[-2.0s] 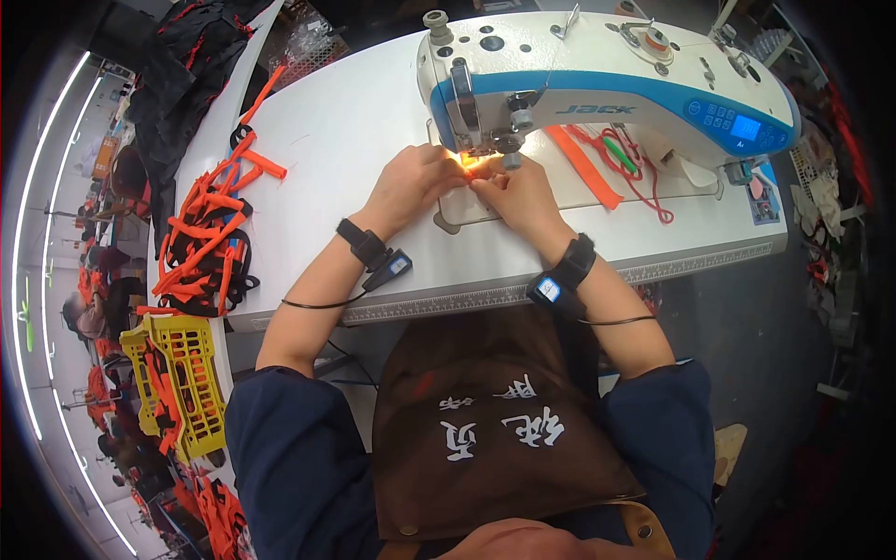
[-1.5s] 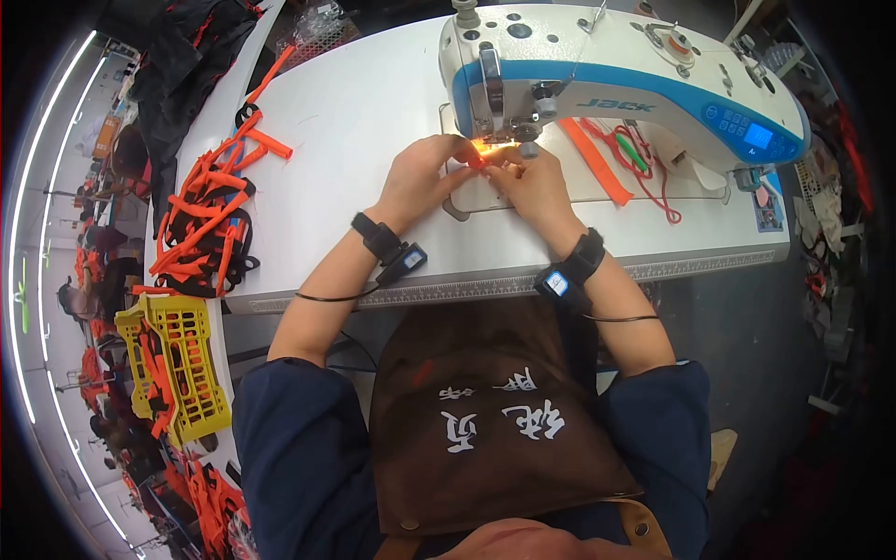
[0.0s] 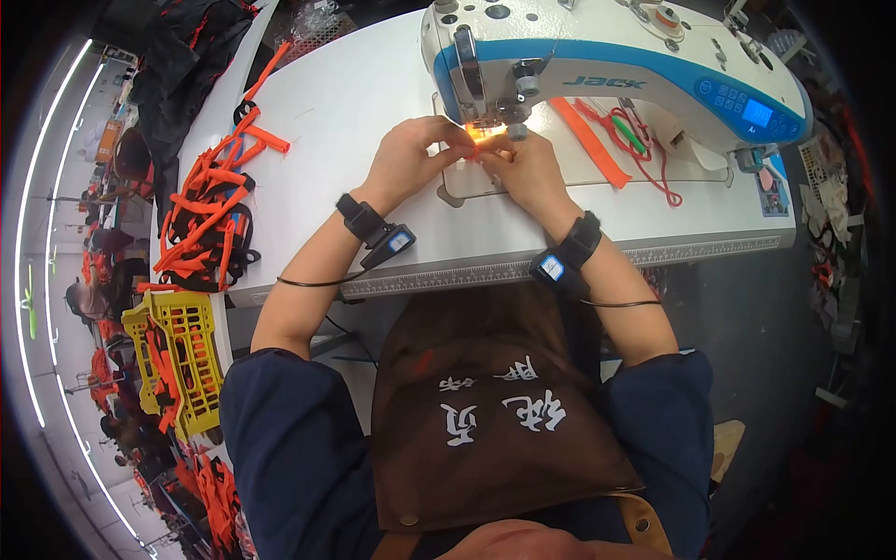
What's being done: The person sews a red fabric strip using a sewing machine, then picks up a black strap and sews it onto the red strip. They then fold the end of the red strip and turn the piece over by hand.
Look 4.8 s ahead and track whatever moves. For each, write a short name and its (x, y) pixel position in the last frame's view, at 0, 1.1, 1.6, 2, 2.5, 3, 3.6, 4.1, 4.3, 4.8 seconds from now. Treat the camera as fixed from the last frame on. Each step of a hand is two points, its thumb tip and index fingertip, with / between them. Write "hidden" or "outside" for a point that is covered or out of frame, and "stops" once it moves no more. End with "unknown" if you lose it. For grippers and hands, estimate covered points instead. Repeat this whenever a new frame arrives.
green-handled awl: (629, 134) (629, 134) (629, 134) (629, 134) (629, 134) (629, 134) (618, 122) (553, 169) (521, 193) (534, 191)
left hand: (462, 151)/(464, 144) (472, 163)/(465, 146) (467, 160)/(465, 151) (467, 174)/(475, 165) (462, 164)/(474, 149) (479, 170)/(485, 160) (480, 168)/(490, 160) (479, 164)/(487, 159) (477, 163)/(486, 157) (483, 171)/(482, 161)
right hand: (480, 160)/(479, 151) (484, 156)/(481, 150) (484, 162)/(486, 151) (497, 172)/(495, 166) (501, 184)/(496, 173) (504, 179)/(503, 173) (631, 135)/(629, 127) (576, 193)/(561, 173) (539, 208)/(526, 190) (547, 198)/(544, 189)

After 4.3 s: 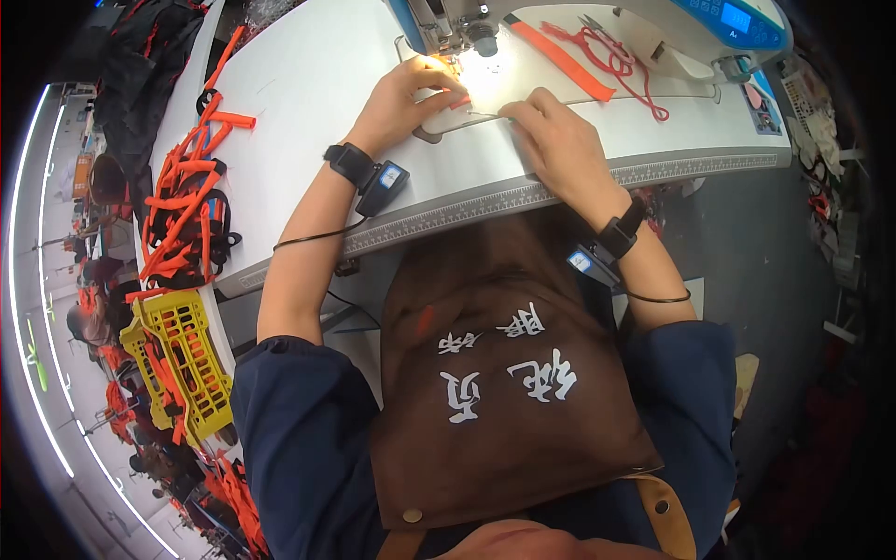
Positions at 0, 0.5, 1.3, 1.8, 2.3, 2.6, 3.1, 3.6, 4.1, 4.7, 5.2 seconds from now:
green-handled awl: (501, 116) (516, 113) (602, 75) stops
left hand: (451, 95)/(459, 89) (457, 101)/(455, 92) (428, 83)/(426, 74) (425, 85)/(423, 76) (431, 84)/(427, 77) (431, 88)/(418, 72) (434, 91)/(418, 70) (437, 97)/(428, 73) (439, 88)/(435, 76) (437, 90)/(433, 81) (436, 95)/(434, 84)
right hand: (523, 129)/(507, 112) (530, 117)/(525, 109) (462, 86)/(450, 73) (446, 83)/(443, 78) (445, 86)/(445, 80) (445, 87)/(444, 83) (448, 88)/(443, 84) (451, 88)/(450, 81) (455, 86)/(453, 77) stops

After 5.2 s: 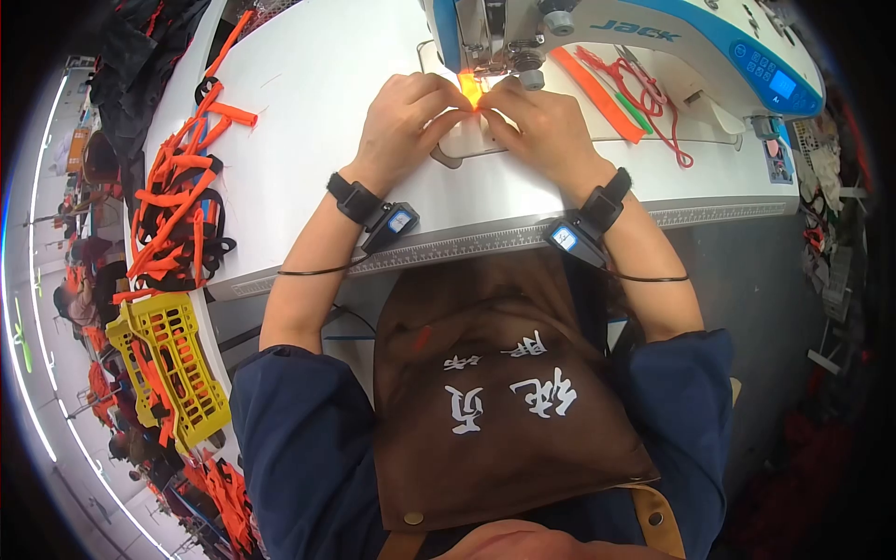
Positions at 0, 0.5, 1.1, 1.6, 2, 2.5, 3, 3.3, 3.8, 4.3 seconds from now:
left hand: (461, 116)/(461, 104) (460, 132)/(467, 124) (461, 111)/(468, 95) (464, 126)/(469, 115) (459, 138)/(473, 123) (454, 148)/(476, 125) (461, 132)/(473, 116) (462, 125)/(472, 107) (464, 122)/(473, 99) (464, 119)/(475, 92)
right hand: (485, 116)/(486, 102) (495, 133)/(501, 126) (503, 139)/(502, 131) (506, 130)/(496, 123) (506, 136)/(494, 128) (506, 135)/(493, 126) (503, 129)/(490, 117) (500, 127)/(489, 111) (502, 124)/(492, 104) (509, 119)/(505, 105)

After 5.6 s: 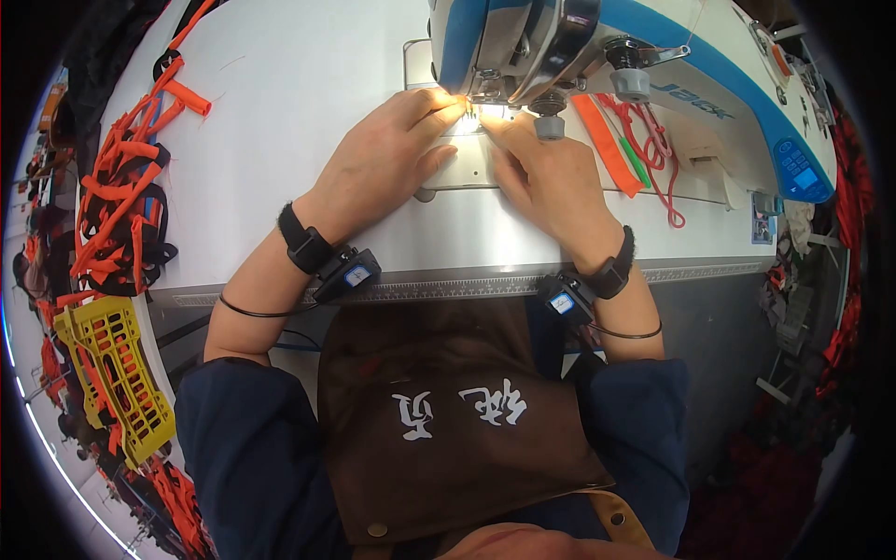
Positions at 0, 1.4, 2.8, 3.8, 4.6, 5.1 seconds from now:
red-orange fabric strip with black strap section: (459, 102) (459, 117) (438, 111) (437, 114) (463, 119) (461, 119)
green-handled awl: (634, 162) (634, 162) (649, 151) (489, 128) (478, 138) (473, 143)
left hand: (449, 146)/(462, 106) (451, 134)/(456, 120) (447, 125)/(441, 112) (452, 119)/(446, 107) (465, 135)/(469, 119) (465, 135)/(468, 121)
right hand: (498, 154)/(500, 146) (494, 160)/(486, 142) (672, 186)/(679, 160) (539, 162)/(525, 140) (529, 182)/(518, 154) (511, 204)/(509, 153)

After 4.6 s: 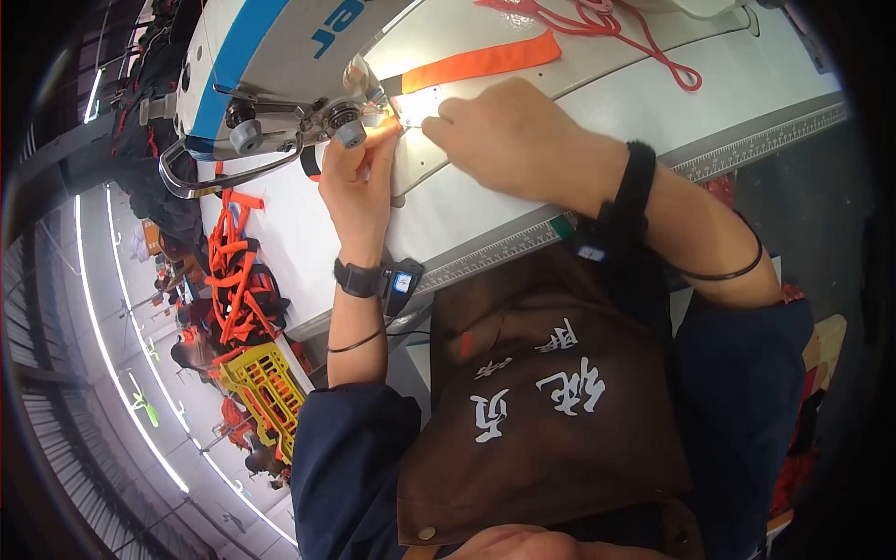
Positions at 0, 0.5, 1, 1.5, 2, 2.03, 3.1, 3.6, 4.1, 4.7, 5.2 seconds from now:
green-handled awl: (421, 127) (413, 140) (407, 137) (409, 138) (403, 137) (405, 133) (427, 121) (427, 115) (425, 114) (415, 127) (413, 144)
right hand: (466, 145)/(441, 127) (460, 175)/(421, 137) (453, 172)/(419, 137) (452, 173)/(419, 135) (449, 158)/(417, 129) (448, 155)/(420, 127) (442, 111)/(434, 105) (445, 111)/(440, 111) (450, 117)/(447, 116) (453, 150)/(446, 139) (446, 152)/(424, 134)

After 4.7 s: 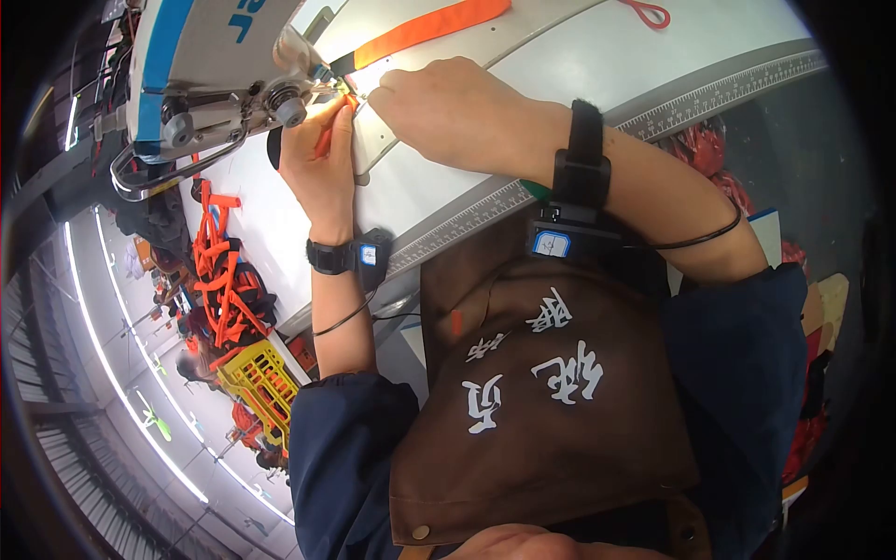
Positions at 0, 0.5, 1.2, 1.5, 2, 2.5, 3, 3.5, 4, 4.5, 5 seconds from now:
red-orange fabric strip with black strap section: (337, 104) (336, 104) (315, 127) stops
green-handled awl: (367, 99) (374, 113) (407, 85) (408, 84) (409, 84) (408, 83) stops
left hand: (348, 109)/(340, 99) (345, 117)/(344, 103) (351, 140)/(337, 114) stops
right hand: (411, 119)/(404, 109) (404, 121)/(380, 107) (416, 87)/(391, 76) (413, 89)/(391, 76) (412, 87)/(390, 75) (412, 86)/(388, 74) (413, 86)/(389, 74) stops

